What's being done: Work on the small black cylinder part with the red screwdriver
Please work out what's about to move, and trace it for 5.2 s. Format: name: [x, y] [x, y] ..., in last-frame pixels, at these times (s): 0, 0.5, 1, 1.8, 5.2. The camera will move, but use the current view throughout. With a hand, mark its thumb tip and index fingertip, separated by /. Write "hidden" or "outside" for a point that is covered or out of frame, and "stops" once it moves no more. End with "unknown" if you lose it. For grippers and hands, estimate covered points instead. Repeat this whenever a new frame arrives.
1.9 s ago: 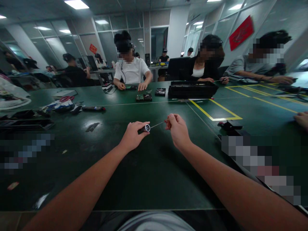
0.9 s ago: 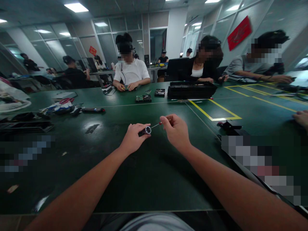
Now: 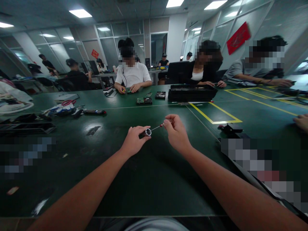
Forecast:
black cylinder part with silver rim: [146, 133] [146, 134] [147, 134] [141, 128] hidden
left hand: [149, 137]/[152, 128] [148, 137]/[151, 128] [150, 138]/[152, 128] [146, 131]/[145, 123] unknown

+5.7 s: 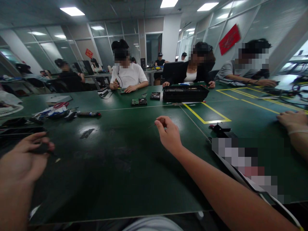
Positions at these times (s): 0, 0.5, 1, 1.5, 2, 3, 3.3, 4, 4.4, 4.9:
black cylinder part with silver rim: hidden [141, 129] [146, 132] [145, 134] stops
right hand: [156, 121]/[155, 121] [163, 118]/[161, 121] [159, 121]/[158, 123] [156, 125]/[154, 122] [158, 126]/[154, 121] [161, 124]/[158, 119] [160, 123]/[156, 125] [168, 117]/[165, 121] [161, 120]/[160, 123] [158, 122]/[157, 126]

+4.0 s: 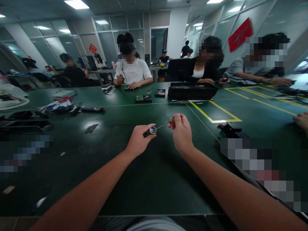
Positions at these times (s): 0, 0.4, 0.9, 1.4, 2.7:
black cylinder part with silver rim: [151, 131] [150, 132] [149, 132] [148, 131] [165, 148]
left hand: [154, 135]/[156, 125] [153, 135]/[155, 125] [152, 135]/[154, 126] [151, 135]/[153, 125] [170, 154]/[170, 146]
right hand: [175, 114]/[172, 119] [169, 117]/[168, 120] [165, 119]/[164, 123] [168, 119]/[165, 119] [176, 113]/[174, 116]

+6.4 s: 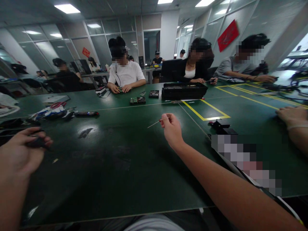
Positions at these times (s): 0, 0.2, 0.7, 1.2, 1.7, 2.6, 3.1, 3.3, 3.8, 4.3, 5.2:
small red screwdriver: [159, 121] [160, 120] [161, 121] [153, 125] [152, 125] [150, 126] [151, 128] [151, 127] [150, 129] [149, 128] [152, 127]
black cylinder part with silver rim: [38, 142] [94, 130] [142, 130] [140, 132] [139, 130] [138, 130] [138, 131] [137, 131] [138, 130] [136, 129] [140, 132]
left hand: [52, 134]/[55, 127] [94, 128]/[96, 119] [147, 135]/[146, 126] [145, 136]/[146, 126] [144, 134]/[144, 125] [143, 134]/[143, 125] [143, 134]/[143, 125] [142, 134]/[143, 125] [142, 134]/[142, 125] [140, 133]/[141, 124] [144, 136]/[145, 127]
right hand: [163, 114]/[161, 118] [163, 113]/[161, 117] [166, 113]/[163, 117] [155, 120]/[154, 123] [153, 120]/[157, 126] [151, 125]/[151, 124] [154, 120]/[152, 124] [154, 124]/[150, 122] [152, 125]/[149, 121] [151, 126]/[150, 124] [154, 123]/[152, 124]

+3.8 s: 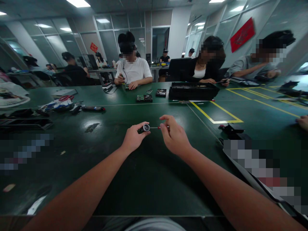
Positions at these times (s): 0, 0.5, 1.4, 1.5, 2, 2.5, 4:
small red screwdriver: [159, 128] [158, 127] [161, 126] [161, 126] [166, 123] [166, 123] [168, 121]
left hand: [149, 132]/[150, 123] [147, 131]/[148, 122] [151, 134]/[152, 126] [150, 134]/[151, 125] [151, 133]/[154, 124] [152, 135]/[154, 126] [154, 134]/[153, 130]
right hand: [161, 124]/[158, 119] [160, 125]/[159, 123] [164, 122]/[161, 123] [163, 122]/[161, 123] [173, 116]/[169, 120] [172, 116]/[168, 119] [174, 116]/[171, 118]

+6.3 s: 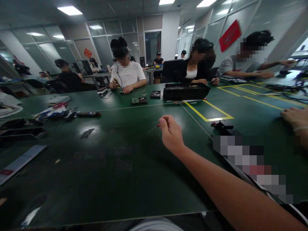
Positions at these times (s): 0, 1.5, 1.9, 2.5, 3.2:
small red screwdriver: [158, 125] [157, 126] [158, 125] [162, 123] [166, 121]
black cylinder part with silver rim: hidden hidden hidden [47, 137] [154, 133]
right hand: [161, 119]/[159, 122] [160, 119]/[158, 122] [160, 119]/[158, 122] [162, 116]/[161, 117] [173, 114]/[169, 117]

